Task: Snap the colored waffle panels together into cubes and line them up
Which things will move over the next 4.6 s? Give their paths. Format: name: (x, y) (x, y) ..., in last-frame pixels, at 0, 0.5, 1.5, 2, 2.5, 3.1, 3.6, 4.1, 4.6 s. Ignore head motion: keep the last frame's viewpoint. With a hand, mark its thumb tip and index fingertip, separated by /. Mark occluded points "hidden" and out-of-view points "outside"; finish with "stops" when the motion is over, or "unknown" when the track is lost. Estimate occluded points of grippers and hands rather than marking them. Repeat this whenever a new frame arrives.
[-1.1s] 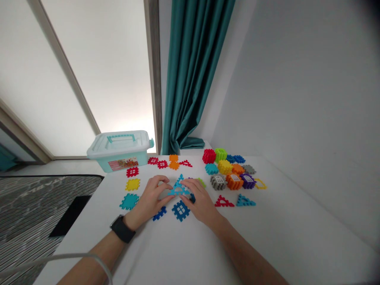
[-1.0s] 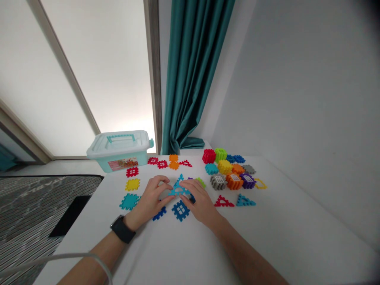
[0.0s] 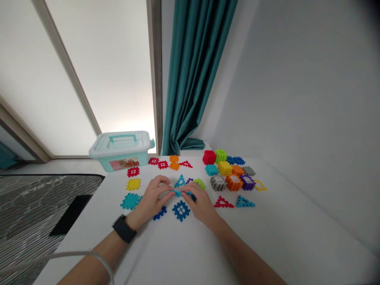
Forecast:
light blue triangle panel: (178, 193) (179, 191) (180, 186) (181, 187) (182, 189) (212, 196) (243, 201) stops
left hand: (173, 193)/(175, 194) (170, 185)/(170, 193) (172, 192)/(173, 192) (174, 195)/(175, 195) (177, 196)/(177, 195) (205, 202)/(205, 203) (232, 205)/(231, 206) (236, 205)/(234, 206) (237, 206)/(235, 207)
right hand: (182, 193)/(180, 194) (187, 187)/(187, 193) (183, 194)/(181, 183) (184, 193)/(185, 184) (187, 193)/(186, 186) (217, 200)/(215, 198) (247, 203)/(246, 201) (246, 205)/(243, 203) (245, 205)/(242, 203)

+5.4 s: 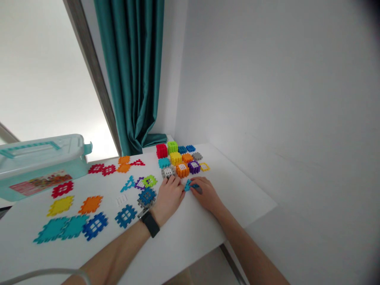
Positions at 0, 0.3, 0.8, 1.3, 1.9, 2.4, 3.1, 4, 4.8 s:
teal square waffle panel: (52, 230) (52, 230) (52, 230) (52, 230) (52, 230) (52, 230) (52, 228) (52, 227) (102, 209)
left hand: (184, 191)/(182, 193) (183, 191)/(181, 193) (181, 192)/(179, 193) (152, 196)/(150, 194) (95, 202)/(97, 201) (62, 209)/(68, 203) (49, 242)/(70, 212) (48, 239)/(65, 213) (99, 219)/(99, 193)
right hand: (192, 188)/(189, 188) (195, 190)/(192, 184) (195, 194)/(190, 189) (169, 197)/(163, 196) (128, 209)/(124, 209) (113, 210)/(104, 208) (117, 208)/(105, 201) (118, 206)/(108, 197) (115, 214)/(109, 198)

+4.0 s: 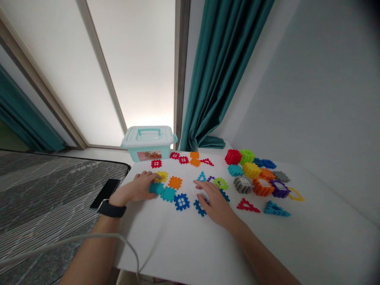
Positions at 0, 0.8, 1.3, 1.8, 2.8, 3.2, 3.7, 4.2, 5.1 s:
teal square waffle panel: (156, 188) (191, 191) (192, 189) (192, 188) (194, 190) (195, 190) (193, 187) (193, 189) (192, 193)
left hand: (153, 195)/(161, 181) (186, 198)/(193, 179) (187, 199)/(190, 179) (186, 197)/(189, 180) (186, 190)/(188, 190) (190, 200)/(191, 184) (187, 195)/(188, 181) (187, 197)/(187, 183) (185, 201)/(191, 187)
right hand: (201, 195)/(193, 184) (195, 200)/(193, 185) (197, 198)/(196, 184) (196, 198)/(196, 184) (203, 192)/(198, 191) (202, 188)/(200, 187) (199, 197)/(196, 180) (199, 197)/(195, 181) (200, 202)/(195, 187)

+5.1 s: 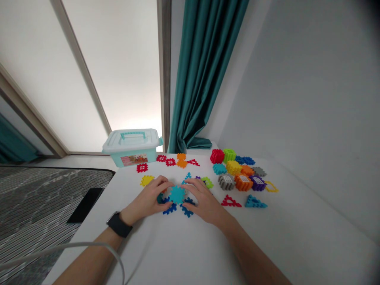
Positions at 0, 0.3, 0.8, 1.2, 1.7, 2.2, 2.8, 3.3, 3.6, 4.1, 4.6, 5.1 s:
teal square waffle panel: (177, 195) (178, 199) (180, 193) (180, 190) (180, 191) (180, 191) (180, 190) (180, 189) (182, 185) (201, 179) (217, 174) (219, 164)
left hand: (170, 203)/(176, 189) (171, 206)/(178, 192) (171, 197)/(176, 189) (173, 201)/(174, 185) (172, 200)/(175, 185) (173, 200)/(175, 186) (174, 199)/(175, 185) (174, 199)/(175, 185) (177, 195)/(177, 182) (195, 188)/(195, 174) (209, 178)/(211, 170) (212, 168)/(213, 162)
right hand: (185, 203)/(180, 188) (187, 202)/(180, 192) (187, 200)/(184, 191) (184, 198)/(185, 191) (183, 199)/(182, 182) (183, 199)/(183, 183) (184, 199)/(182, 181) (184, 199)/(183, 181) (189, 195)/(186, 183) (208, 186)/(204, 180) (225, 181)/(220, 175) (234, 167)/(229, 164)

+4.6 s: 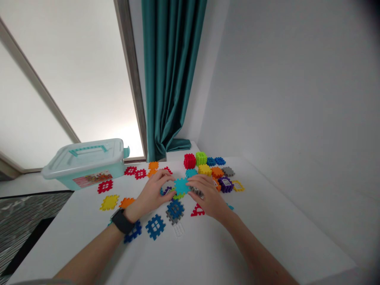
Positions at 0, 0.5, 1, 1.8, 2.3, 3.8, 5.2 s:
teal square waffle panel: (182, 186) (187, 172) (193, 172) (193, 172) (193, 172) (190, 173) (190, 173)
left hand: (174, 191)/(176, 182) (181, 176)/(182, 170) (187, 175)/(188, 169) (188, 176)/(189, 170) (188, 176)/(189, 171) (178, 173)/(180, 168) (125, 198)/(130, 192)
right hand: (189, 192)/(185, 186) (201, 174)/(197, 171) (202, 171)/(198, 170) (202, 168)/(198, 166) (201, 169)/(197, 167) (192, 178)/(188, 176) (142, 185)/(140, 179)

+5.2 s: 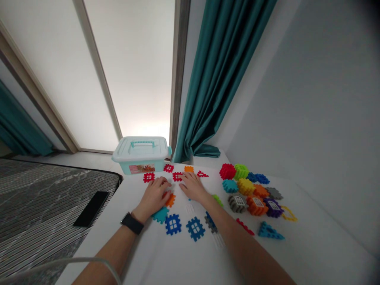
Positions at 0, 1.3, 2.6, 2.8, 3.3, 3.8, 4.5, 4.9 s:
red square window panel: (178, 177) (179, 191) (191, 201) (190, 199) (191, 199) (188, 197) (189, 206) (188, 201)
orange square waffle panel: hidden (192, 193) hidden hidden hidden (197, 200) (197, 200) hidden
orange square waffle panel: (189, 169) (192, 184) stops
left hand: (168, 193)/(172, 188) (176, 198)/(174, 189) (184, 208)/(187, 193) (183, 207)/(187, 193) (184, 207)/(186, 193) (185, 205)/(183, 195) (183, 212)/(190, 199) (185, 209)/(186, 195)
right hand: (181, 185)/(178, 177) (192, 209)/(188, 198) (191, 208)/(193, 191) (192, 208)/(194, 190) (193, 208)/(195, 191) (195, 204)/(195, 194) (199, 211)/(192, 200) (199, 210)/(193, 194)

